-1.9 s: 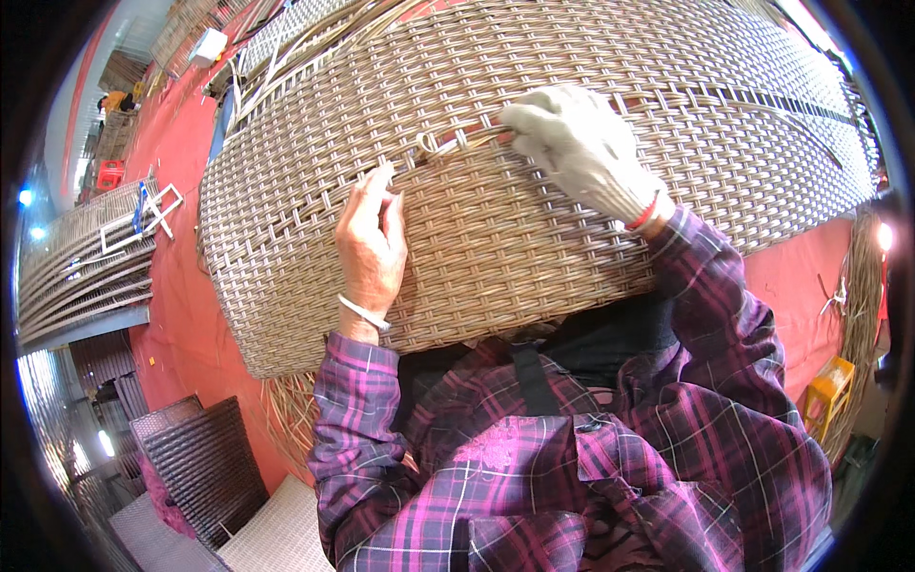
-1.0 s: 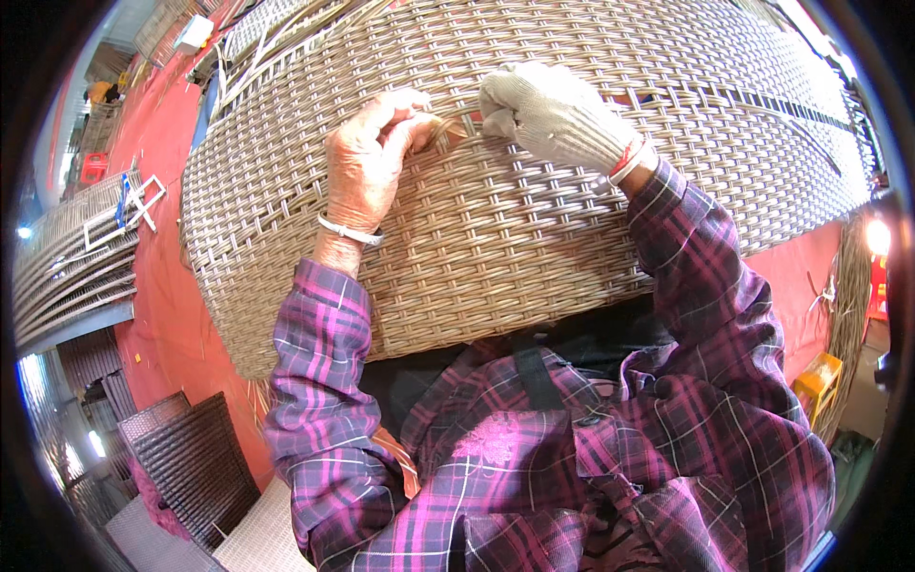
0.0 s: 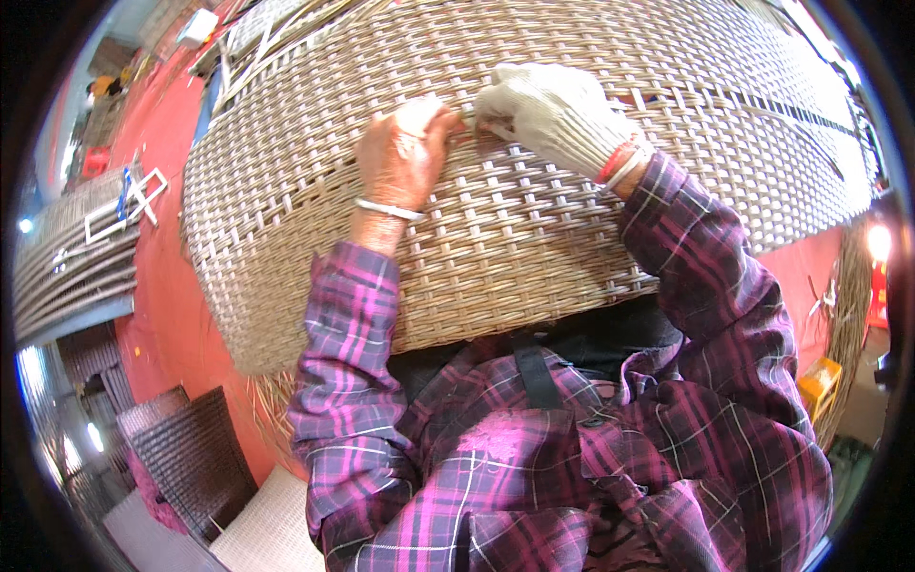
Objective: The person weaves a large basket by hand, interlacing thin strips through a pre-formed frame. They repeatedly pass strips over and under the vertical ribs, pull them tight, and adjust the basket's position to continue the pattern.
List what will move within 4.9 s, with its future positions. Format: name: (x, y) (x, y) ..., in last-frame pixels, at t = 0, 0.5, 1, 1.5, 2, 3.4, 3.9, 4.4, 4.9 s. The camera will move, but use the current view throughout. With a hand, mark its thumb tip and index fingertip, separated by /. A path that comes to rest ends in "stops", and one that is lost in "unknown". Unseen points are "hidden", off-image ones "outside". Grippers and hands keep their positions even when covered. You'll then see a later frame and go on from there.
large woven wicker basket panel: (493, 172) (493, 172) (493, 172) (493, 172) (493, 172) (534, 145) (618, 152) (688, 144) (669, 156)
tan wicker weaving strips: (469, 126) (460, 121) (483, 111) (488, 115) (487, 122) (552, 106) stops
left hand: (450, 119)/(443, 115) (425, 125)/(429, 113) (465, 112)/(441, 120) (467, 113)/(441, 124) (458, 122)/(432, 126) (406, 322)/(437, 302) (432, 337)/(431, 325) (469, 348)/(487, 344) (568, 168)/(568, 131)
right hand: (493, 119)/(492, 111) (498, 123)/(493, 118) (495, 116)/(500, 103) (485, 114)/(505, 107) (484, 110)/(503, 103) (779, 239)/(784, 211) (786, 245)/(792, 219) (813, 242)/(798, 245) (703, 166)/(690, 152)

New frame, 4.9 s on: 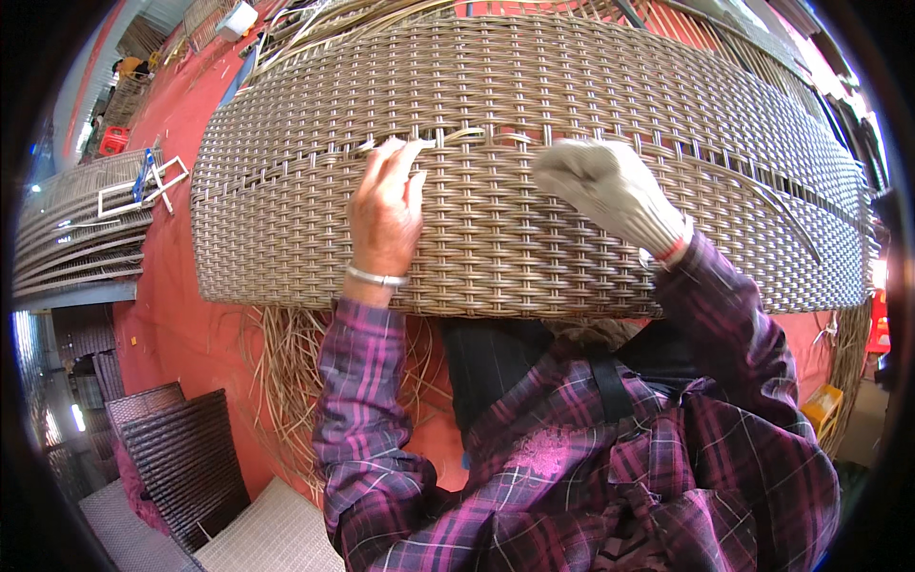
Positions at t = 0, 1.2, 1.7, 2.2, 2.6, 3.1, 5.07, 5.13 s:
tan wicker weaving strips: (479, 137) (439, 142) (442, 139) (441, 143) (568, 136) (693, 156) (799, 241) (795, 233)
left hand: (419, 174)/(419, 144) (425, 138)/(423, 136) (423, 137)/(425, 136) (427, 142)/(420, 142) (407, 102)/(401, 106) (516, 159)/(499, 107) (828, 232)/(824, 230) (826, 220)/(823, 220)
right hand: (541, 182)/(540, 170) (475, 129)/(456, 125) (468, 127)/(459, 124) (455, 131)/(457, 131) (481, 122)/(475, 110) (755, 172)/(758, 153) (870, 291)/(862, 282) (870, 279)/(860, 271)

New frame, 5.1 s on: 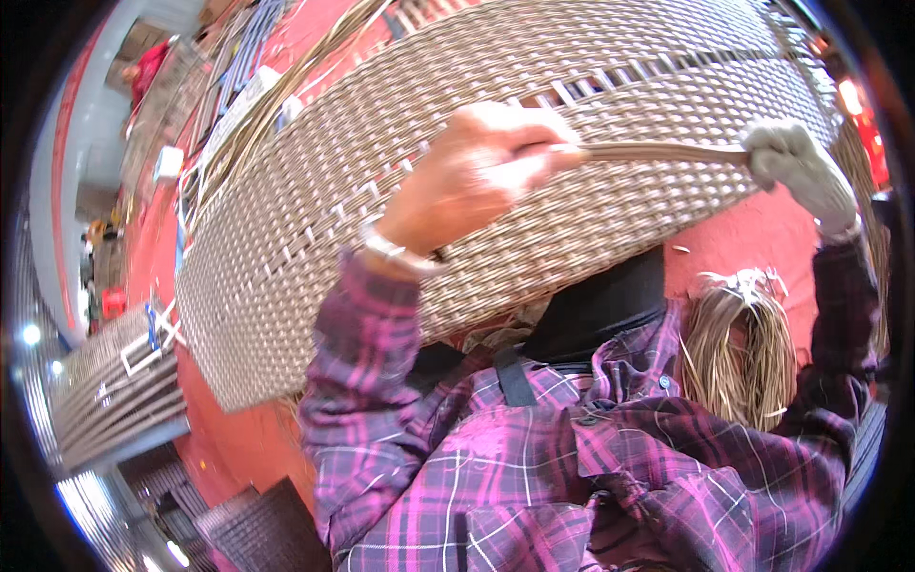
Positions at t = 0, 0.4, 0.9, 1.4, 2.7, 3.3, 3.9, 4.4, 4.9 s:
tan wicker weaving strips: (643, 152) (450, 234) (396, 223) (424, 213) (392, 159) (390, 179) (462, 111) (448, 106) (489, 127)
left hand: (573, 157)/(577, 157) (423, 248)/(426, 239) (518, 198)/(523, 180) (550, 193)/(555, 171) (500, 129)/(496, 127) (494, 122)/(492, 123) (577, 96)/(576, 84) (544, 106)/(539, 107) (561, 95)/(559, 88)
right hand: (760, 160)/(743, 155) (560, 191)/(543, 194) (543, 169)/(529, 171) (580, 159)/(562, 161) (525, 130)/(503, 95) (499, 115)/(482, 81) (596, 77)/(590, 57) (555, 109)/(529, 71) (559, 85)/(546, 58)

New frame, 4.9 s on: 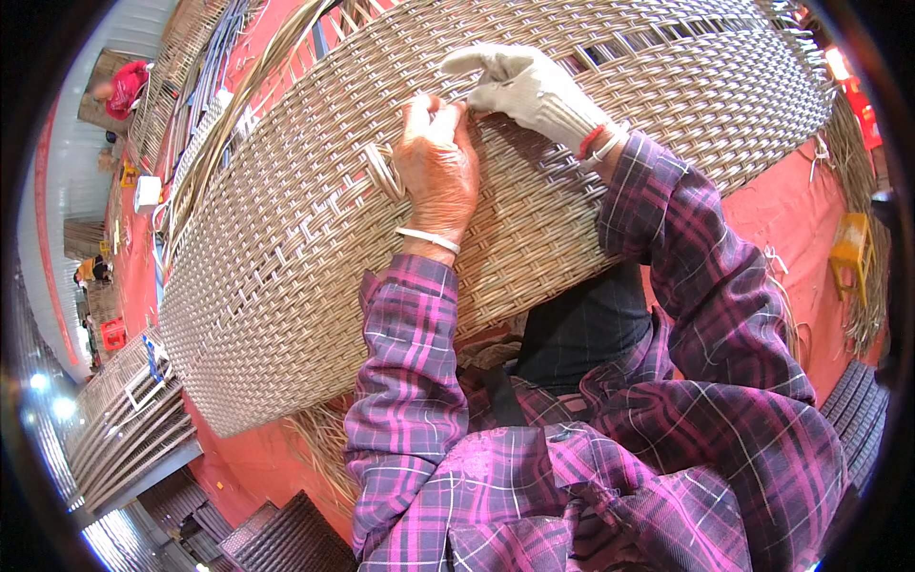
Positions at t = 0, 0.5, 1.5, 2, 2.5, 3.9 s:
tan wicker weaving strips: (383, 172) (413, 149) (398, 156) (400, 160) (603, 50) (581, 40)
left hand: (465, 114)/(461, 106) (542, 81)/(536, 71) (500, 84)/(490, 95) (515, 86)/(511, 71) (601, 61)/(600, 37) (579, 33)/(572, 34)
right hand: (463, 101)/(446, 71) (580, 65)/(564, 44) (523, 94)/(482, 58) (532, 61)/(515, 34) outside (582, 29)/outside

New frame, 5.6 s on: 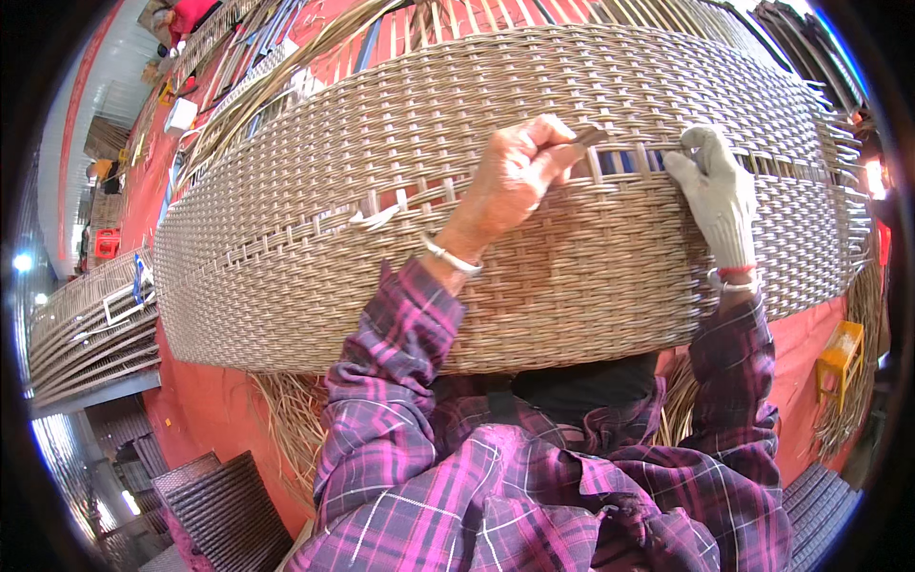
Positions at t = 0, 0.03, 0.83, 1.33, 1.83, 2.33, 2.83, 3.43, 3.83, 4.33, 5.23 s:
tan wicker weaving strips: (579, 140) (584, 138) (720, 135) (690, 135) (564, 215) (621, 214) (683, 183) (788, 148) (776, 85) (743, 107) (766, 85)
left hand: (579, 153)/(579, 156) (582, 149)/(583, 153) (713, 142)/(710, 136) (684, 142)/(686, 130) (556, 244)/(560, 198) (535, 213)/(531, 180) (532, 208)/(530, 180) (682, 147)/(700, 141) (701, 130)/(703, 132) (699, 115)/(707, 111) (733, 110)/(736, 110)
right hand: (670, 154)/(687, 139) (673, 156)/(688, 139) (688, 162)/(693, 152) (666, 180)/(661, 152) (594, 215)/(603, 205) (641, 213)/(665, 194) (803, 212)/(817, 215) unknown

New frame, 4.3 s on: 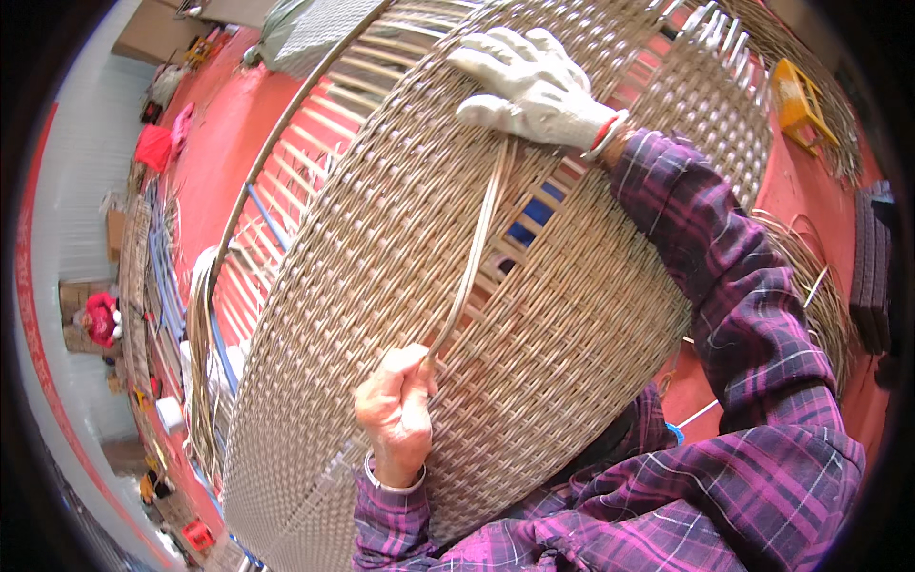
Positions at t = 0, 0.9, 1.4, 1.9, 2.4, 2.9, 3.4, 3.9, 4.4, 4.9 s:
tan wicker weaving strips: (482, 236) (498, 129) (690, 40) (691, 29) (698, 49) (676, 64) (664, 70) (673, 66) (681, 88) (445, 494)
left hand: (425, 365)/(428, 353) (456, 311)/(457, 310) (627, 116)/(636, 126) (628, 111)/(635, 122) (634, 121)/(637, 133) (640, 149)/(643, 147) (613, 137)/(623, 145) (648, 133)/(650, 142) (628, 212)/(626, 200) outside
right hand: (461, 113)/(458, 51) (670, 26)/(682, 36) (692, 24)/(697, 38) (710, 31)/(713, 22) (728, 14)/(714, 11) (692, 26)/(684, 19) (688, 5)/(685, 18) outside/(695, 7) (709, 4)/(704, 0) (716, 106)/(686, 97)

